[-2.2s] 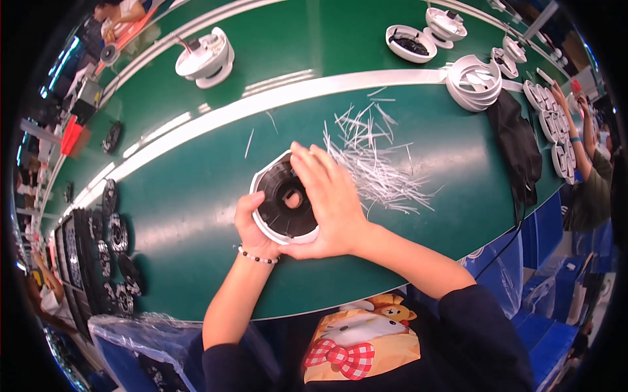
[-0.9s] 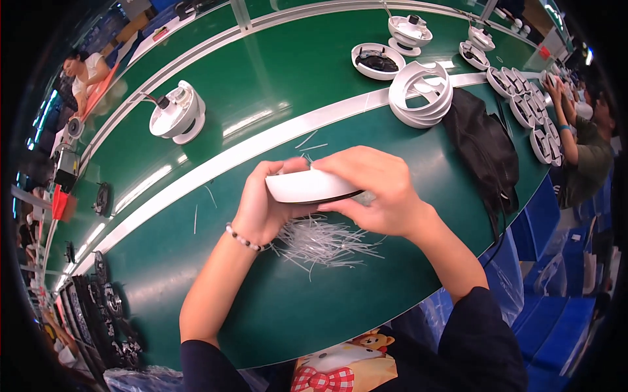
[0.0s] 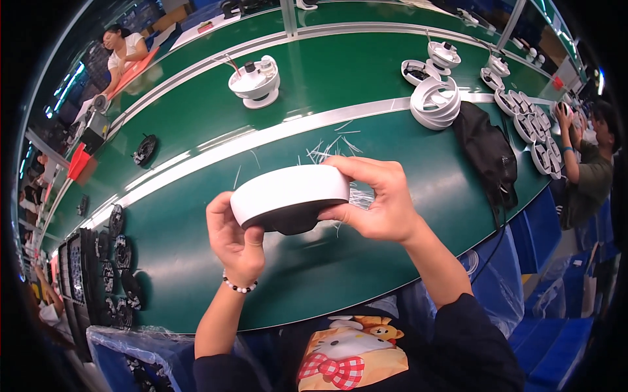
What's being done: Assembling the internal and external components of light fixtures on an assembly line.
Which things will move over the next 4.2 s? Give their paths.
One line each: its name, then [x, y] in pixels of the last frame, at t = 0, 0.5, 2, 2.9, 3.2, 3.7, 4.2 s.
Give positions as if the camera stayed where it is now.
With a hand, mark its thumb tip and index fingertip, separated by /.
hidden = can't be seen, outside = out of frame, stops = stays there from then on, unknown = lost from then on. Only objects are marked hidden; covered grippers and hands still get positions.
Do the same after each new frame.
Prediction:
white housing with black insert: [290, 199] [268, 193] [260, 102] [342, 86] stops
black disc with circuit board: [145, 150] [145, 150] [145, 150] [199, 128] [202, 143] [234, 193] [215, 212]
white plastic ring: hidden hidden [428, 99] [265, 237] [252, 235] [217, 190] [197, 205]
left hand: [261, 228]/[232, 189] [247, 224]/[236, 199] [252, 126]/[254, 110] [193, 126]/[189, 131] [202, 155]/[199, 146] [261, 221]/[254, 185] [220, 197]/[250, 187]
right hand: [325, 214]/[324, 170] [304, 210]/[301, 160] [433, 124]/[434, 121] [320, 272]/[301, 259] [292, 286]/[272, 224] [264, 225]/[289, 151] [265, 256]/[259, 176]

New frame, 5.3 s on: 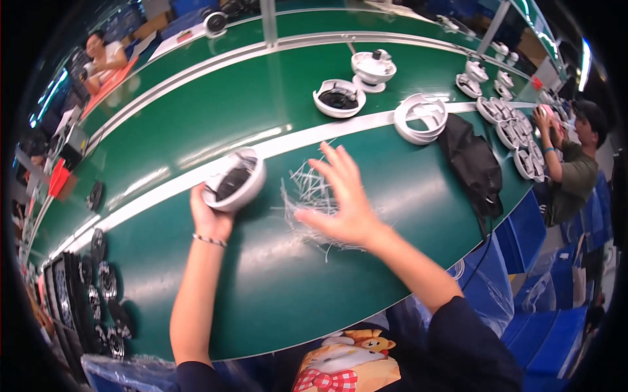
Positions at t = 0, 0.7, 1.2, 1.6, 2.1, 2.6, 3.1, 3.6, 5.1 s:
black disc with circuit board: [233, 182] [237, 135] stops
white plastic ring: [235, 180] [237, 136] stops
black disc with circuit board: [107, 280] [91, 258] [128, 262] [185, 274] [174, 218] [240, 246] [223, 249] [218, 263] [196, 128]
white plastic ring: [422, 113] [412, 111] [213, 292] [219, 317] [228, 262] [241, 245] [230, 247] [218, 264] [196, 129]
black disc with circuit board: [95, 195] [95, 195] [95, 195] [95, 195] [95, 195] [95, 195] [95, 195] [95, 195] [151, 156]
white plastic ring: hidden hidden hidden [404, 118] [404, 118] [404, 118] [404, 118] [404, 118] [396, 108]
left hand: [200, 180]/[217, 170] [107, 232]/[105, 221] [146, 267]/[138, 256] [172, 265]/[155, 243] [175, 219]/[164, 204] [208, 223]/[237, 203] [209, 226]/[231, 207] [188, 227]/[241, 216] [142, 147]/[135, 145]
right hand: [299, 220]/[314, 163] [427, 119]/[431, 119] [291, 295]/[286, 293] [273, 325]/[247, 263] [245, 275]/[258, 196] [259, 278]/[253, 198] [260, 278]/[239, 210] [266, 289]/[225, 220] [401, 132]/[400, 130]

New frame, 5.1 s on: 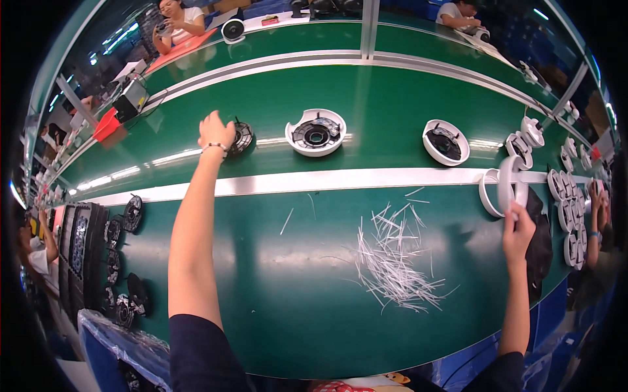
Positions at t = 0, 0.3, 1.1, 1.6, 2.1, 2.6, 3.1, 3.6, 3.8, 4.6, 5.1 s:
black disc with circuit board: [237, 137] [236, 144] [275, 221] [315, 262] [311, 274] [306, 279] [303, 283] [313, 220] [311, 155] [333, 133] [333, 133]
white plastic ring: [512, 184] [328, 304] [346, 250] [328, 271] [325, 274] [307, 282] [302, 285] [312, 224] [313, 158] [334, 134] [334, 134]
black disc with circuit board: [133, 213] [133, 213] [133, 213] [133, 213] [133, 213] [133, 213] [133, 213] [133, 213] [133, 213] [129, 218] [214, 270]
white plastic ring: [493, 193] [493, 193] [493, 193] [493, 193] [493, 193] [493, 193] [493, 193] [493, 193] [493, 193] [481, 193] [307, 311]
left hand: [225, 121]/[216, 116] [227, 142]/[224, 137] [261, 242]/[259, 222] [290, 267]/[319, 259] [287, 316]/[319, 263] [269, 249]/[310, 247] [267, 261]/[301, 250] [272, 205]/[308, 207] [287, 141]/[308, 146] [155, 217]/[139, 201] [213, 259]/[205, 228]
right hand: [508, 210]/[508, 208] [364, 337]/[358, 330] [327, 290]/[374, 218] [322, 312]/[363, 224] [313, 314]/[365, 235] [302, 322]/[323, 254] [302, 323]/[317, 256] [348, 292]/[395, 233] [467, 226]/[482, 204] [481, 223]/[482, 219] [331, 337]/[324, 329]

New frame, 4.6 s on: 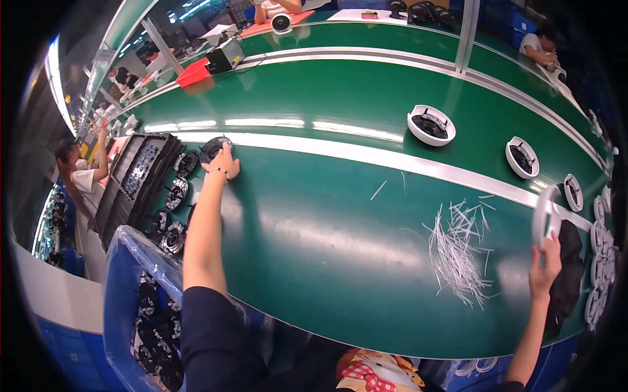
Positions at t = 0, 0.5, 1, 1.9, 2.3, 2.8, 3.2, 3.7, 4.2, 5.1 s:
black disc with circuit board: [216, 152] [315, 215] [342, 223] [404, 240] [398, 241] [398, 252] [398, 248] [396, 195] [427, 160] [429, 263]
white plastic ring: [546, 218] [382, 280] [381, 274] [401, 239] [400, 244] [399, 253] [396, 249] [390, 193] [422, 164] [434, 244]
left hand: [240, 161]/[226, 142] [304, 209]/[304, 179] [333, 201]/[330, 191] [376, 206]/[408, 205] [380, 209]/[408, 212] [367, 198]/[416, 220] [381, 221]/[410, 219] [367, 177]/[388, 188] [412, 148]/[424, 163] [417, 260]/[422, 226]
right hand: [539, 246]/[542, 242] [389, 316]/[386, 305] [370, 304]/[394, 244] [385, 279]/[439, 214] [390, 286]/[434, 216] [400, 291]/[424, 220] [389, 286]/[428, 218] [425, 252]/[472, 208] [465, 272]/[491, 243] [456, 273]/[474, 237]

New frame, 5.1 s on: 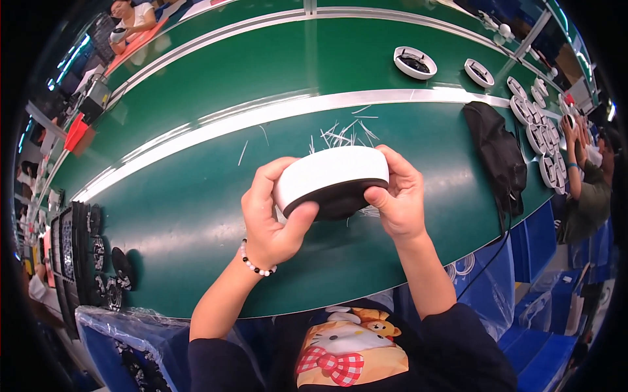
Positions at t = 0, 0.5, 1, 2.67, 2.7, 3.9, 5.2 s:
black disc with circuit board: [336, 199] [237, 91] hidden [311, 63] stops
white plastic ring: [332, 176] [239, 81] [249, 66] [311, 63] stops
stack of white rings: hidden hidden [426, 279] [468, 114] [466, 112] [467, 106] [467, 106]
stack of white rings: hidden hidden [448, 271] [448, 271] [448, 271] [448, 271] [541, 261]
left hand: [290, 200]/[290, 161] [236, 90]/[224, 77] [251, 73]/[243, 59] [256, 212]/[253, 185] [258, 212]/[255, 185] [327, 291]/[316, 262] [327, 284]/[325, 257]
right hand: [361, 195]/[367, 146] [506, 184]/[534, 161] [418, 289]/[422, 289] [492, 130]/[474, 121] [490, 130]/[474, 119] [516, 272]/[512, 267] [540, 286]/[541, 275]

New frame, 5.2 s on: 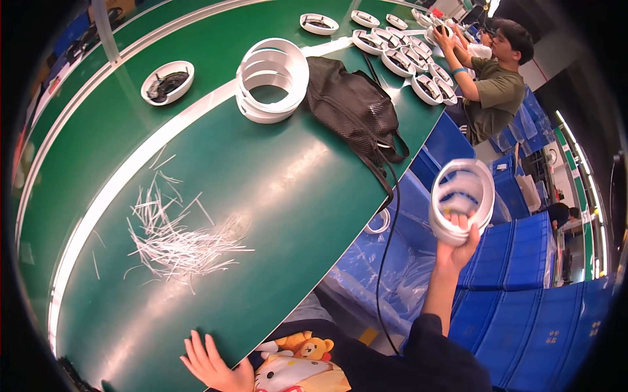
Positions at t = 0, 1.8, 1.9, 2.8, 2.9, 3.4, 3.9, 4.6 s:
stack of white rings: [461, 201] [305, 136] [304, 137] [297, 136] stops
stack of white rings: [377, 220] [377, 220] [377, 220] hidden hidden hidden [419, 225] [380, 199]
right hand: [474, 224]/[469, 211] [288, 163]/[300, 87] [288, 164]/[295, 91] [377, 228]/[381, 218] [364, 236]/[369, 222] [368, 246]/[370, 231] [420, 236]/[431, 227] [384, 211]/[410, 202]

